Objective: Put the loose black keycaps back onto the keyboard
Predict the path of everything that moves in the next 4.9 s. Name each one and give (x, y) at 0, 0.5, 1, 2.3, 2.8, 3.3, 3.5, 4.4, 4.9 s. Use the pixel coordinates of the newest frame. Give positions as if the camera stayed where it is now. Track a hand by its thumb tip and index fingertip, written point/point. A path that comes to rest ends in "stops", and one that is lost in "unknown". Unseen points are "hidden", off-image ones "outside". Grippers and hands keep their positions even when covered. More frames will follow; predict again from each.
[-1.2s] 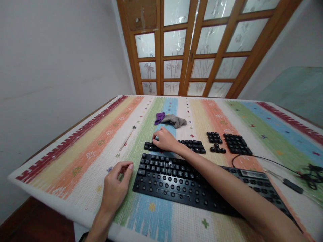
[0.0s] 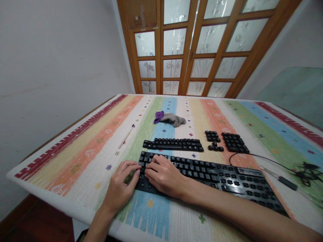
small black keycap: (156, 139) (156, 139) (156, 139) (156, 139) (156, 139) (155, 139) (155, 138) (151, 171) (151, 173)
left hand: (138, 171)/(142, 169) (138, 170)/(142, 170) (138, 171)/(142, 169) (142, 174)/(146, 172) (139, 174)/(145, 171) (135, 171)/(141, 169) (135, 171)/(141, 169) (140, 174)/(146, 170) (143, 178)/(152, 174)
right hand: (146, 175)/(148, 177) (148, 173)/(149, 177) (146, 175)/(148, 178) (146, 178)/(147, 175) (160, 140)/(158, 140) (158, 139)/(155, 141) (158, 139)/(155, 141) (155, 173)/(153, 173) (153, 175)/(156, 178)

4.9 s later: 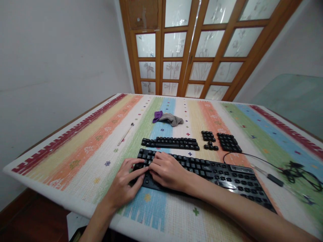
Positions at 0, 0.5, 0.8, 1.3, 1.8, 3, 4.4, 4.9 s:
small black keycap: (158, 138) (158, 137) (158, 137) (156, 137) (153, 168) (153, 169) (154, 171) (155, 171)
left hand: (141, 173)/(150, 169) (146, 174)/(151, 169) (148, 174)/(151, 169) (147, 173)/(151, 169) (146, 172)/(151, 169) (147, 173)/(151, 169) (149, 177)/(155, 171) (151, 177)/(156, 171)
right hand: (151, 171)/(153, 174) (156, 147)/(157, 150) (159, 138)/(158, 140) (157, 138)/(156, 137) (155, 171)/(155, 171) (154, 172)/(156, 175) (156, 174)/(154, 175) (157, 176)/(154, 176)

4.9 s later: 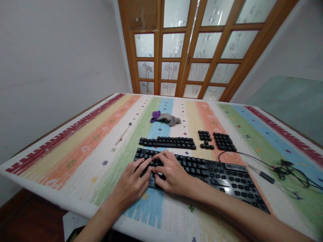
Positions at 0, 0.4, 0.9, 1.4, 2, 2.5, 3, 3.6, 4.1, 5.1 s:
small black keycap: (159, 138) (159, 138) (159, 136) (157, 139) (157, 169) stops
left hand: (148, 176)/(153, 170) (149, 177)/(154, 168) (146, 175)/(152, 169) (143, 171)/(148, 167) (152, 172)/(156, 168) stops
right hand: (154, 175)/(151, 175) (156, 155)/(154, 157) (159, 137)/(159, 139) (158, 143)/(158, 142) (159, 171)/(157, 170) (157, 171)/(156, 172) (157, 171)/(155, 173) (159, 172)/(160, 177) (160, 173)/(158, 178) (163, 138)/(162, 140)

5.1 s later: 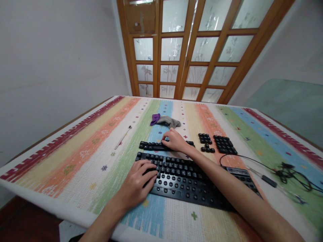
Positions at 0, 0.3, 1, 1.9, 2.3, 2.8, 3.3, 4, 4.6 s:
small black keycap: (163, 140) (162, 136) (163, 175) stops
left hand: (154, 176)/(160, 174) (153, 176)/(159, 173) (159, 178)/(163, 172) (160, 177)/(164, 175) (160, 177)/(164, 175) (159, 176)/(164, 174) (159, 178)/(164, 175) (160, 178)/(164, 176) (162, 179)/(165, 174)
right hand: (163, 141)/(162, 143) (162, 138)/(161, 139) (164, 177)/(163, 178) (166, 178)/(164, 182) (165, 177)/(164, 181) (164, 176)/(163, 179) (165, 177)/(164, 180) (168, 179)/(165, 179) (166, 177)/(165, 177)

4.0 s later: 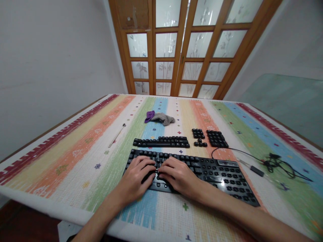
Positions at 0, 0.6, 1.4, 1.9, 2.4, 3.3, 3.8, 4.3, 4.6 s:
small black keycap: (160, 138) (160, 138) (160, 138) (160, 138) (160, 138) (159, 136) (158, 136) (159, 157) (160, 170)
left hand: (153, 173)/(157, 171) (154, 174)/(158, 169) (153, 173)/(158, 170) (152, 172)/(159, 169) (151, 173)/(161, 173) (157, 183)/(163, 170) (156, 179)/(161, 167) (156, 179)/(162, 169) (154, 176)/(159, 163)
right hand: (160, 174)/(158, 174) (158, 172)/(157, 172) (158, 173)/(157, 173) (158, 172)/(159, 176) (158, 173)/(158, 178) (160, 137)/(159, 139) (159, 137)/(156, 135) (161, 160)/(160, 157) (163, 173)/(162, 173)

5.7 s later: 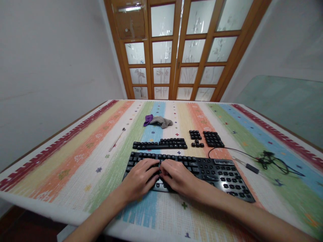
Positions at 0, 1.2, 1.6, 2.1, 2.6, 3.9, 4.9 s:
right hand: (163, 172)/(164, 178) (164, 174)/(162, 174) (163, 174)/(163, 174) (163, 173)/(164, 174) (162, 174)/(164, 176) (160, 180)/(162, 180) (163, 141)/(163, 143)

